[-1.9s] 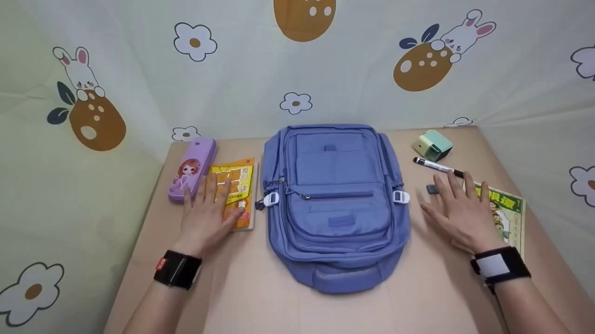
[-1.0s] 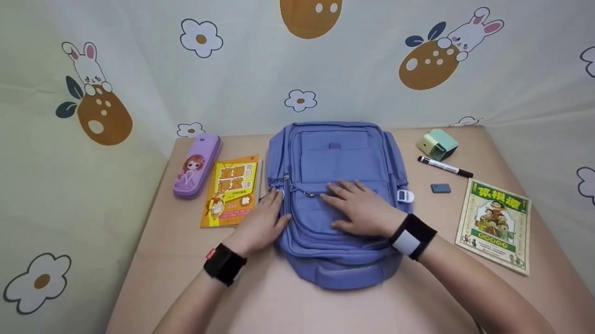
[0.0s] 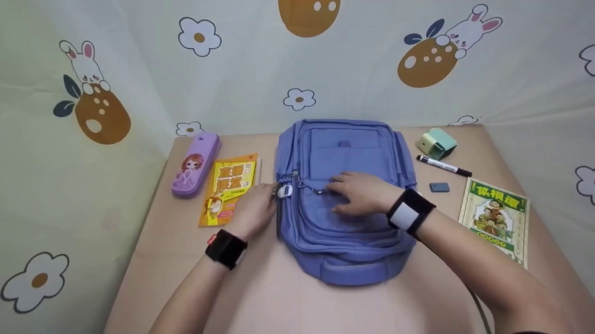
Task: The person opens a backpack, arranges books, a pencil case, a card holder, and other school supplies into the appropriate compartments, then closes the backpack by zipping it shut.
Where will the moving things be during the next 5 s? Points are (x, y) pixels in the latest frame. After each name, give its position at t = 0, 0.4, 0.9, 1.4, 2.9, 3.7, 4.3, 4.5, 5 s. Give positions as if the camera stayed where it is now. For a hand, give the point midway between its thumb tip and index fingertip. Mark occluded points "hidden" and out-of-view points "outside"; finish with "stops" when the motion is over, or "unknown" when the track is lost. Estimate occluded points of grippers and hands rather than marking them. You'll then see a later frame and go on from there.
left hand: (274, 195) (269, 196) (272, 195) (270, 199) (271, 210) (272, 235) (271, 235) (270, 235) (272, 240)
right hand: (326, 201) (289, 195) (283, 194) (282, 193) (292, 210) unknown

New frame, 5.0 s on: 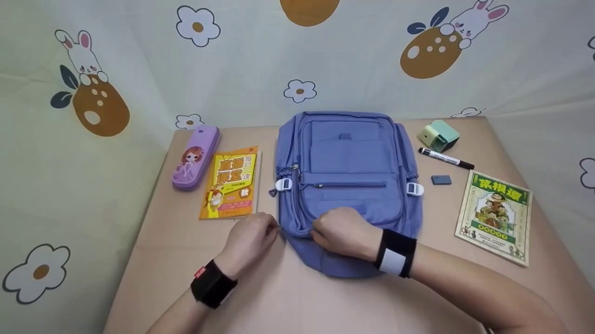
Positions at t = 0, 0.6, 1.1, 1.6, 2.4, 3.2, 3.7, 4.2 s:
left hand: (272, 232) (286, 245) (286, 244) (284, 245) (307, 259) (303, 257) (311, 260) (337, 267)
right hand: (316, 237) (315, 239) (341, 244) (354, 246) (352, 244) (388, 248) (388, 242) (386, 243)

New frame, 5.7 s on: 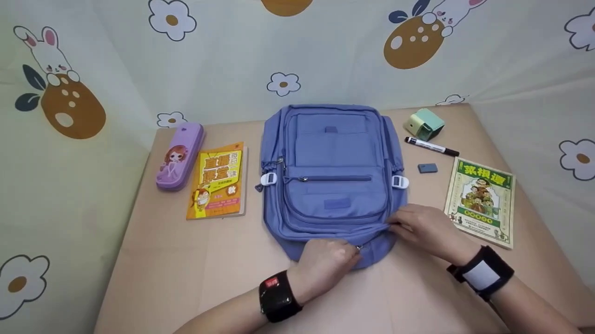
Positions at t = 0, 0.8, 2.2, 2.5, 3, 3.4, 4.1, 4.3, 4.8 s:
left hand: (351, 261) (318, 240) (316, 239) (320, 242) (354, 244) (351, 239) (353, 241) (364, 243) (365, 235)
right hand: (385, 230) (384, 232) (389, 242) (388, 241) (384, 244) (386, 243) (406, 230) stops

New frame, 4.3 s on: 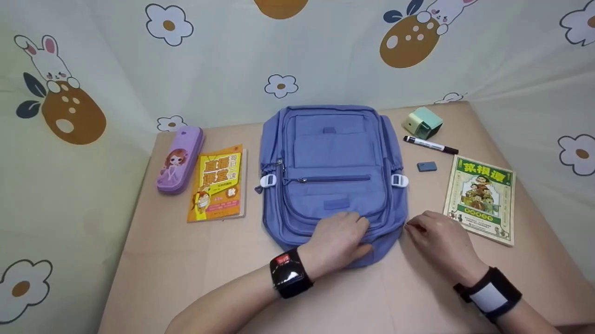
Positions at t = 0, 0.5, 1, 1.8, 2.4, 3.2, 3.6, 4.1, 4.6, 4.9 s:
left hand: (364, 243) (365, 234) (363, 236) (384, 231) (379, 229) (379, 231) (368, 239) (307, 237) (289, 228) (290, 222)
right hand: (405, 230) (408, 227) (410, 208) (410, 205) (406, 186) (408, 172) (382, 220) (375, 235) (377, 219) (381, 207)

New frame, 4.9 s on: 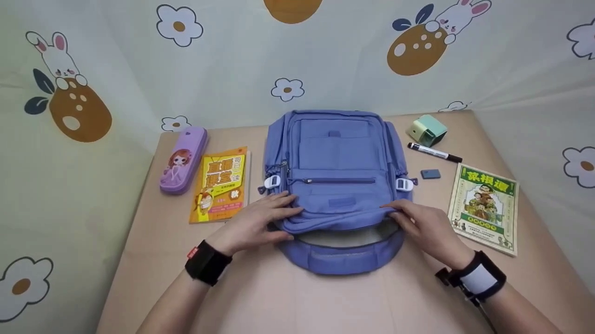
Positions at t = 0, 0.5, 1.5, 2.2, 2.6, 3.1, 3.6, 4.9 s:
green and cream illustrated book: (482, 208) (482, 208) (482, 208) (482, 208) (484, 208) (483, 208) (484, 207) (485, 225)
left hand: (294, 226) (298, 194) (300, 183) stops
right hand: (385, 214) (391, 186) (421, 178) (490, 221) (486, 216) (488, 220) (485, 216) (497, 221)

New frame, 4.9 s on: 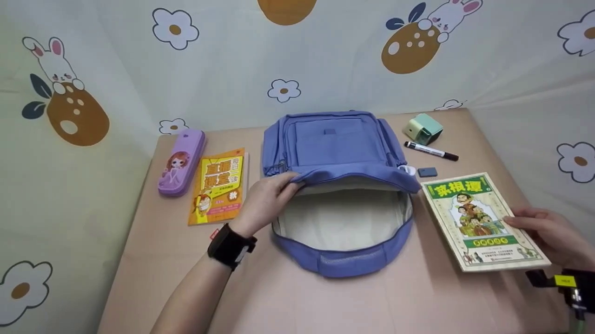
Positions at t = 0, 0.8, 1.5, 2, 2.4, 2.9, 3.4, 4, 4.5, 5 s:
green and cream illustrated book: (482, 221) (391, 228) (351, 206) (344, 197) (340, 196) (338, 202) stops
left hand: (298, 184) (300, 184) (300, 182) (303, 183) (303, 183) (303, 184) (303, 185) (301, 188) (299, 192) (287, 189)
right hand: (494, 217) (405, 221) (363, 194) (360, 176) (361, 179) (363, 194) (416, 187) (386, 184) (384, 184) (381, 181)

